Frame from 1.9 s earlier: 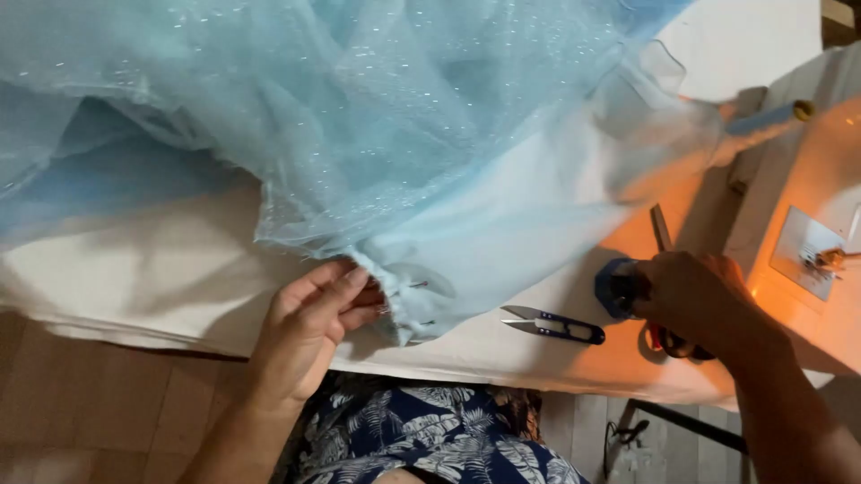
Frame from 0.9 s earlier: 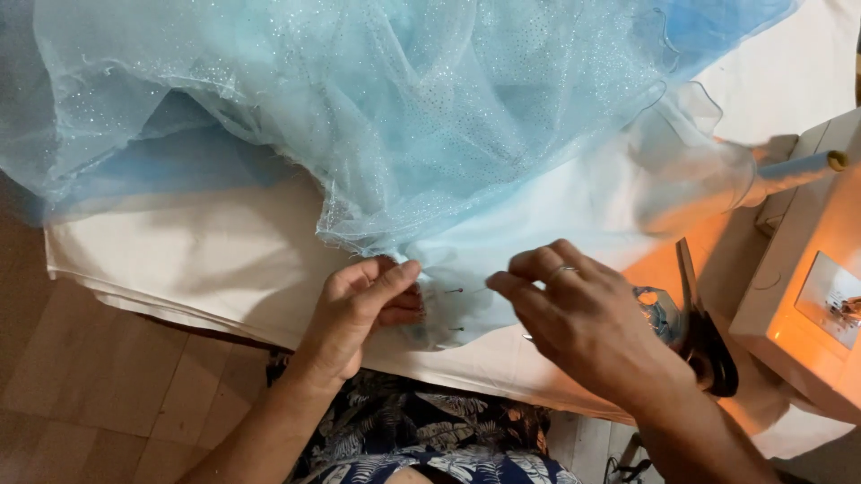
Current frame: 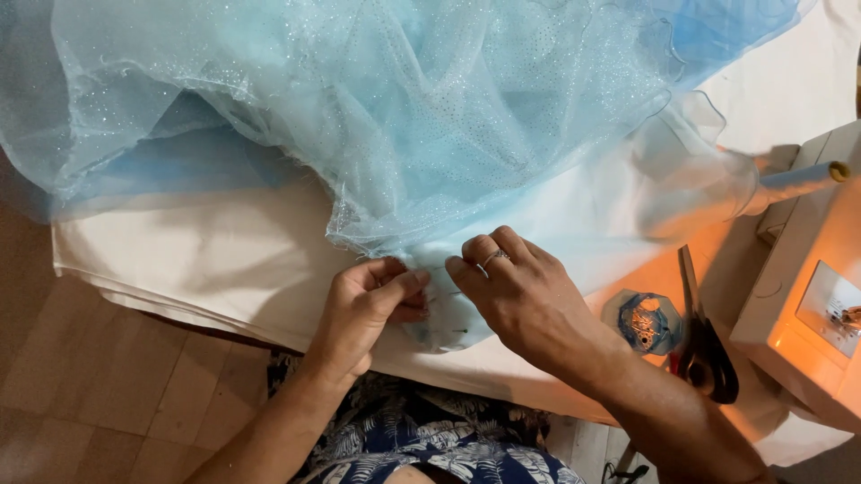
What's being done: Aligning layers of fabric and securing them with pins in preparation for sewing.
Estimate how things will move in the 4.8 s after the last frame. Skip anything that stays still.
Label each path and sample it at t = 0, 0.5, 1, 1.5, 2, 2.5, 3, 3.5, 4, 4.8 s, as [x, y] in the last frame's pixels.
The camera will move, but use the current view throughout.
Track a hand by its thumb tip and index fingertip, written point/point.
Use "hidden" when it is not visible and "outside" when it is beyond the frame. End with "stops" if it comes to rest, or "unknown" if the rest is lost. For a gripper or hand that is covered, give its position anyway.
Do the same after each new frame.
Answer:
light blue glittery tulle garment: [433, 137] [434, 137] [434, 136] [431, 135] [428, 138] [416, 136] [417, 135] [417, 135] [418, 136] [434, 136]
left hand: [423, 276]/[423, 276] [420, 278]/[422, 272] [420, 278]/[414, 272] [411, 270]/[419, 269] [401, 281]/[413, 267] [396, 275]/[411, 260] [398, 276]/[415, 258] [414, 275]/[420, 267] [414, 276]/[421, 272] [416, 276]/[417, 276]
right hand: [475, 270]/[456, 258] [462, 275]/[451, 276] [465, 266]/[460, 267] [469, 262]/[458, 266] [448, 276]/[453, 273] [407, 294]/[422, 265] [442, 264]/[432, 264] [439, 266]/[429, 266] [436, 273]/[420, 268] [427, 290]/[421, 273]

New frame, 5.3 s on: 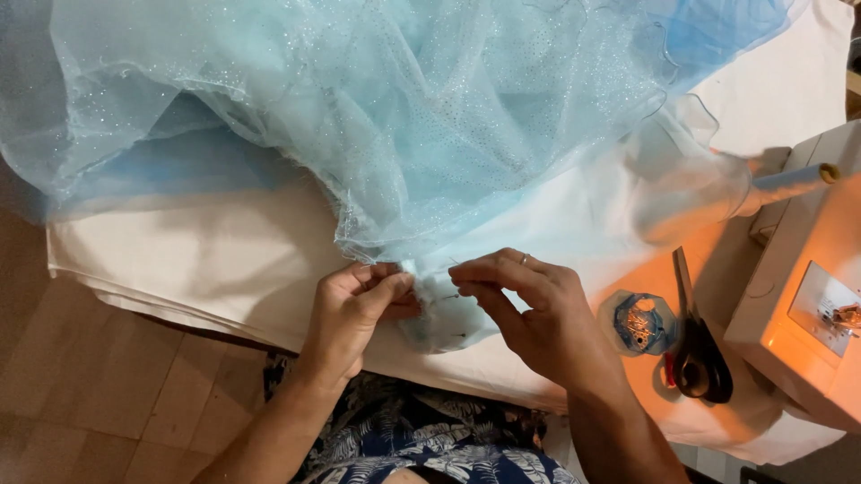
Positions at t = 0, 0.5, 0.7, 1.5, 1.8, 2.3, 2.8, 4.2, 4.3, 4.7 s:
dark-headed sewing pin: [451, 270] [429, 261] [440, 259] [424, 267] [418, 269] [428, 265] [438, 266] [427, 262] hidden hidden
left hand: [410, 275]/[409, 273] [413, 277]/[402, 279] [413, 275]/[402, 277] [410, 277]/[399, 275] [410, 279]/[399, 275] [409, 281]/[404, 279] [407, 276]/[396, 274] [409, 276]/[396, 276] [408, 268]/[398, 272] [432, 260]/[417, 294]
right hand: [473, 282]/[451, 273] [454, 274]/[435, 262] [448, 270]/[451, 249] [430, 266]/[432, 267] [431, 266]/[432, 270] [441, 258]/[442, 257] [452, 261]/[454, 260] [437, 256]/[445, 259] stops

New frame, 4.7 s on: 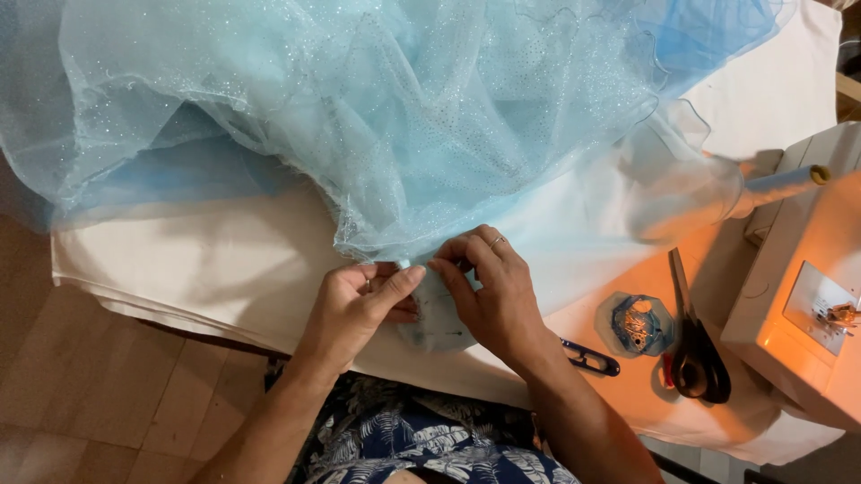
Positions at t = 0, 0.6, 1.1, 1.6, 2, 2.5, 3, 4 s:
light blue glittery tulle garment: [430, 142] [432, 142] [431, 142] [431, 142] [430, 143] [432, 142] [431, 142] [425, 163]
blue-handled thread snips: [579, 354] [579, 354] [579, 354] [579, 354] [579, 354] [579, 354] [579, 354] [595, 371]
left hand: [429, 263]/[415, 296] [413, 267]/[415, 274] [417, 268]/[420, 267] [419, 267]/[423, 266] [424, 268]/[429, 268] [419, 269]/[427, 272] [433, 296]/[430, 284] [418, 375]/[400, 346]
right hand: [436, 258]/[443, 261] [445, 254]/[448, 254] [444, 251]/[444, 253] [441, 250]/[440, 259] [440, 250]/[438, 261] [441, 254]/[438, 270] [492, 256]/[487, 266] [588, 380]/[597, 383]

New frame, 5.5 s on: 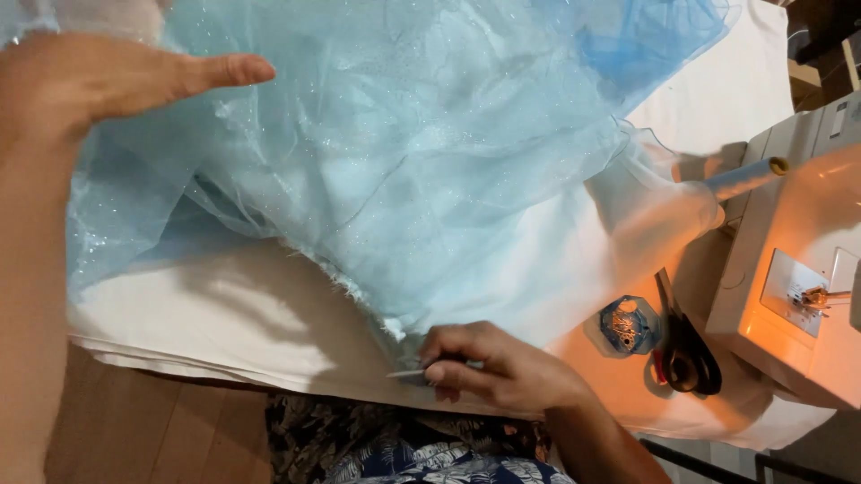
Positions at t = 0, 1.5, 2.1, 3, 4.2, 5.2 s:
light blue glittery tulle garment: [410, 155] [361, 162] [373, 180] stops
blue-handled thread snips: [444, 372] [572, 48] [419, 370] stops
left hand: [275, 71]/[143, 57] [193, 203]/[174, 158] [379, 314]/[380, 316] [375, 306]/[373, 314] [372, 305]/[370, 315] [369, 300]/[372, 309]
right hand: [433, 375]/[426, 383] outside/[561, 32] [419, 345]/[410, 359] [411, 330]/[420, 364] stops

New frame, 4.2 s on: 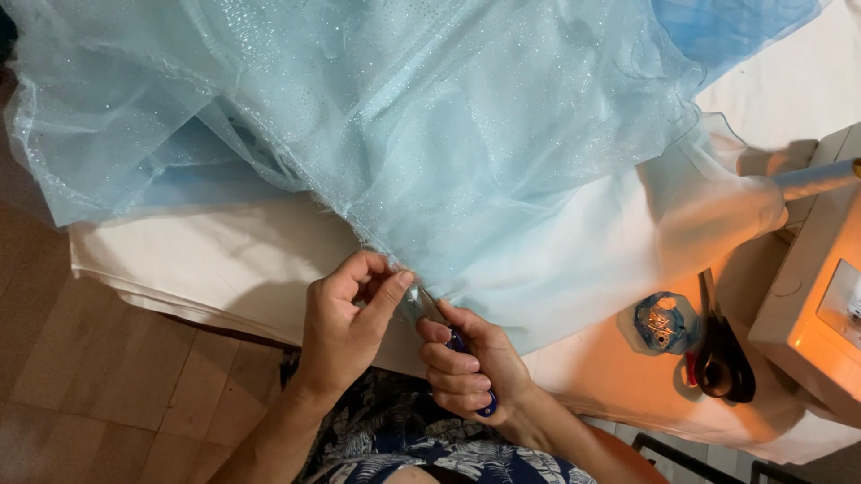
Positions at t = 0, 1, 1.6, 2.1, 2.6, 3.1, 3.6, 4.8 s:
left hand: [406, 275]/[402, 286] [402, 270]/[403, 280] [401, 272]/[402, 281] [403, 277]/[398, 287] [393, 267]/[393, 277] [395, 270]/[395, 281] [394, 267]/[393, 275] [377, 258]/[377, 265]
right hand: [440, 303]/[451, 337] [439, 306]/[451, 343] [440, 303]/[451, 337] [439, 304]/[449, 336] [442, 309]/[451, 342] [436, 302]/[445, 335] [435, 302]/[445, 332] [429, 293]/[437, 325]

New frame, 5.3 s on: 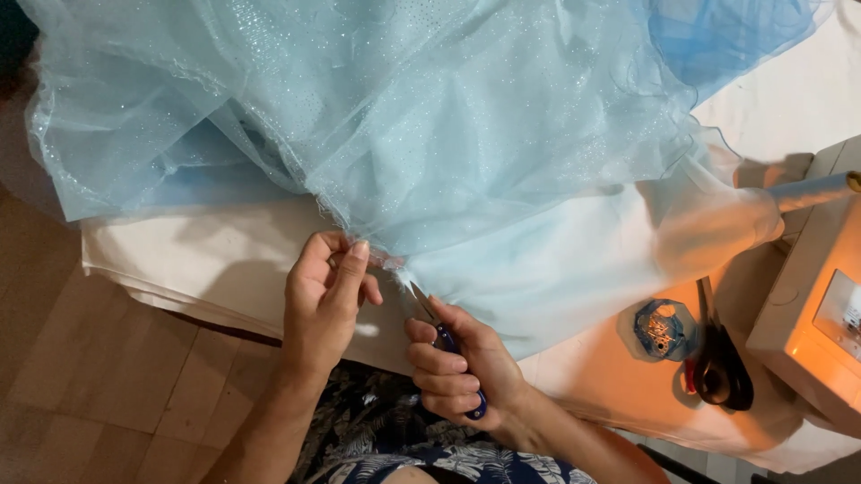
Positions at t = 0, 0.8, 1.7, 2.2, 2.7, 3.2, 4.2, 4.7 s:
blue-handled thread snips: [445, 340] [439, 329] [434, 324] [436, 326] [432, 322] stops
left hand: [365, 247]/[365, 253] [365, 250]/[366, 256] [351, 244]/[354, 254] [345, 237]/[348, 251] [342, 239]/[347, 248] [342, 238]/[345, 249] [345, 241]/[349, 251] [322, 230]/[326, 243]
right hand: [432, 299]/[438, 335] [425, 287]/[432, 319] [421, 284]/[426, 314] [422, 286]/[427, 316] [418, 281]/[421, 311] [418, 288]/[421, 322] [416, 277]/[421, 310] [413, 282]/[417, 316]

